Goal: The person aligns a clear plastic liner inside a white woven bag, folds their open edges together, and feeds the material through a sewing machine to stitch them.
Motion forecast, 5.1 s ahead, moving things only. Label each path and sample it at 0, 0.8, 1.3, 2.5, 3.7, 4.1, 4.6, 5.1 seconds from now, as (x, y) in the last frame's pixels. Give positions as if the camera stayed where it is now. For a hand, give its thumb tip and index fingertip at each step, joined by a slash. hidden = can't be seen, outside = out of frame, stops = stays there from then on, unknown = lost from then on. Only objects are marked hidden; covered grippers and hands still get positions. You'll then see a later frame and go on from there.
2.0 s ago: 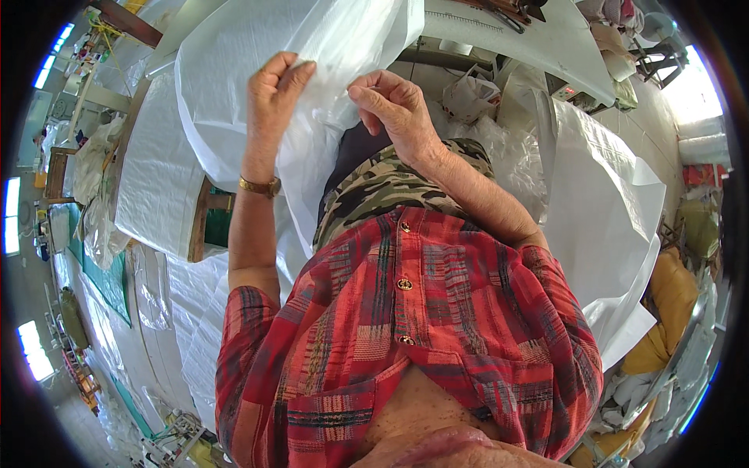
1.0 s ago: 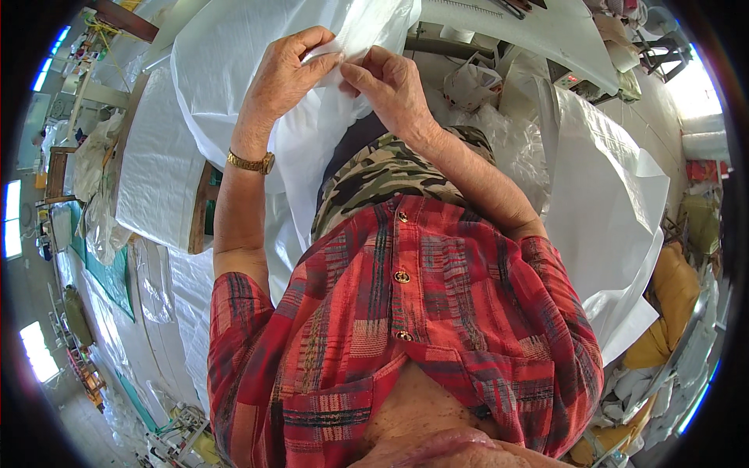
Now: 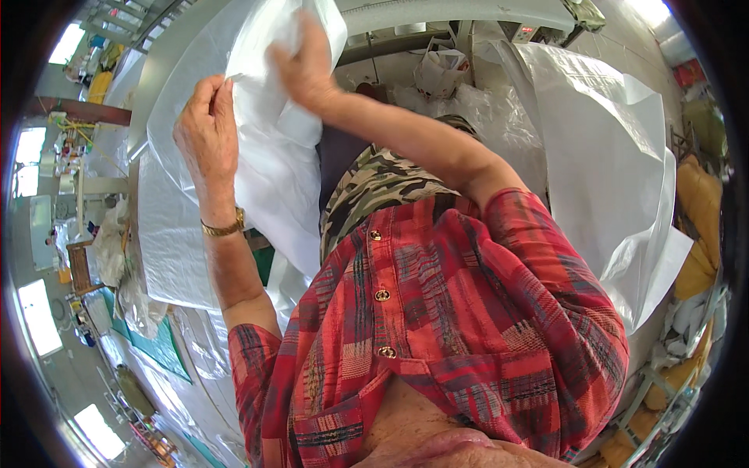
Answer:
white woven bag with clear plastic liner: (258, 111) (231, 113) (231, 129) (183, 115) (242, 176) (242, 179) (228, 172) (223, 173)
left hand: (232, 85)/(230, 86) (289, 105)/(287, 103) (309, 96)/(308, 95) (264, 108)/(263, 106) (326, 113)/(323, 99) (324, 98)/(312, 91) (297, 99)/(293, 89) (298, 93)/(297, 82)
right hand: (260, 59)/(282, 26) (331, 79)/(340, 81) (313, 133)/(329, 135) (221, 124)/(224, 116) (317, 75)/(312, 67) (319, 74)/(313, 65) (309, 53)/(301, 48) (302, 29)/(305, 16)

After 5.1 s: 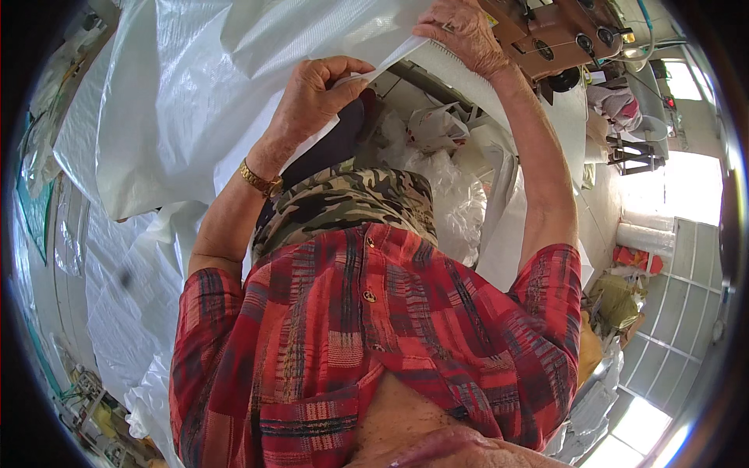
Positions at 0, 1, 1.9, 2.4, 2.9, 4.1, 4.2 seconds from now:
white woven bag with clear plastic liner: (222, 94) (290, 27) (285, 7) (293, 54) (297, 57) (339, 48) (338, 47)
left hand: (363, 86)/(369, 74) (396, 73)/(407, 66) outside unknown
right hand: (416, 35)/(428, 26) (437, 7)/(461, 16) (461, 12)/(463, 16) (349, 87)/(351, 74) (351, 128)/(358, 136) (410, 57)/(419, 40) (414, 52)/(423, 33)

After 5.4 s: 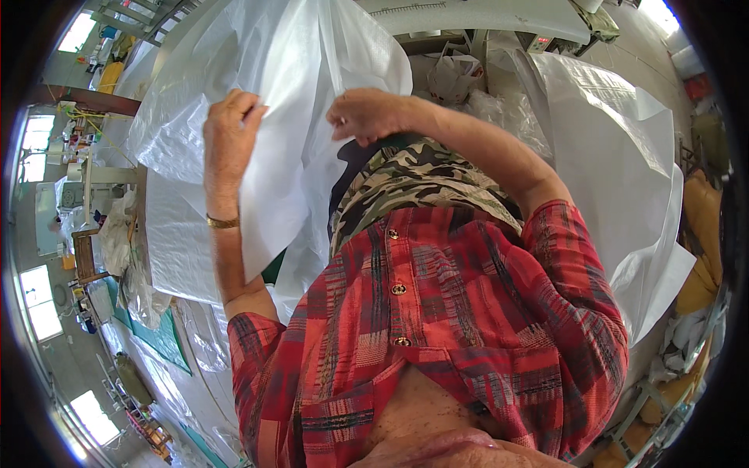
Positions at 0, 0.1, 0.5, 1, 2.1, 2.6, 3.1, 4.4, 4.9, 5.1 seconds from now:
white woven bag with clear plastic liner: (269, 94) (269, 85) (257, 109) (256, 108) (237, 117) (244, 116) (256, 100) (241, 141) (241, 125) (238, 81)
left hand: (260, 106)/(252, 105) (288, 114)/(278, 114) (325, 126)/(322, 133) (313, 120)/(315, 124) (301, 122)/(294, 123) (320, 121)/(323, 126) (267, 122)/(264, 125) (325, 133)/(323, 124) (315, 121)/(310, 116) (305, 126)/(304, 120)
right hand: (331, 134)/(349, 129) (324, 151)/(344, 146) (331, 194)/(335, 187) (334, 192)/(323, 183) (361, 167)/(358, 158) (336, 182)/(327, 170) (329, 84)/(346, 52) (325, 90)/(322, 84) (324, 85)/(324, 75) (321, 83)/(322, 71)

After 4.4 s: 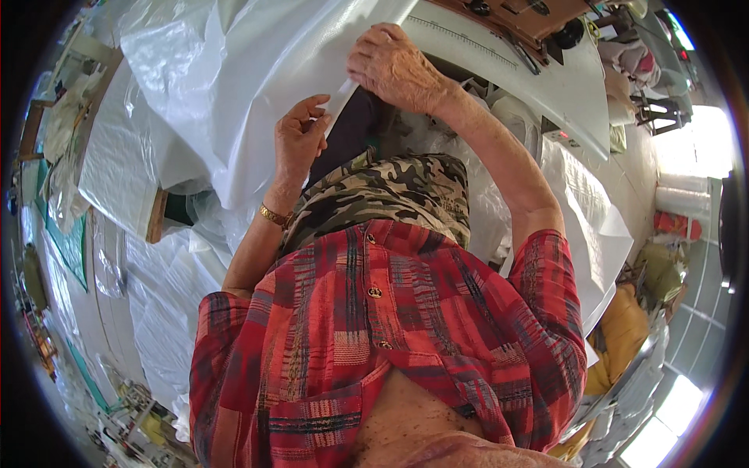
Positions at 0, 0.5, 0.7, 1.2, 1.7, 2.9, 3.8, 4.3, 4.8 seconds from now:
white woven bag with clear plastic liner: (240, 82) (251, 64) (277, 15) outside outside (281, 24) (262, 2) (236, 45) (277, 64)
left hand: (330, 116)/(332, 105) (330, 101)/(327, 94) (317, 102)/(319, 95) (330, 93)/(328, 66) (316, 88)/(327, 65) (380, 100)/(394, 89) outside outside outside
right hand: (357, 75)/(358, 67) (361, 71)/(367, 60) (360, 68)/(367, 56) (335, 81)/(356, 62) (361, 40)/(383, 22) outside outside outside (336, 144)/(333, 131)

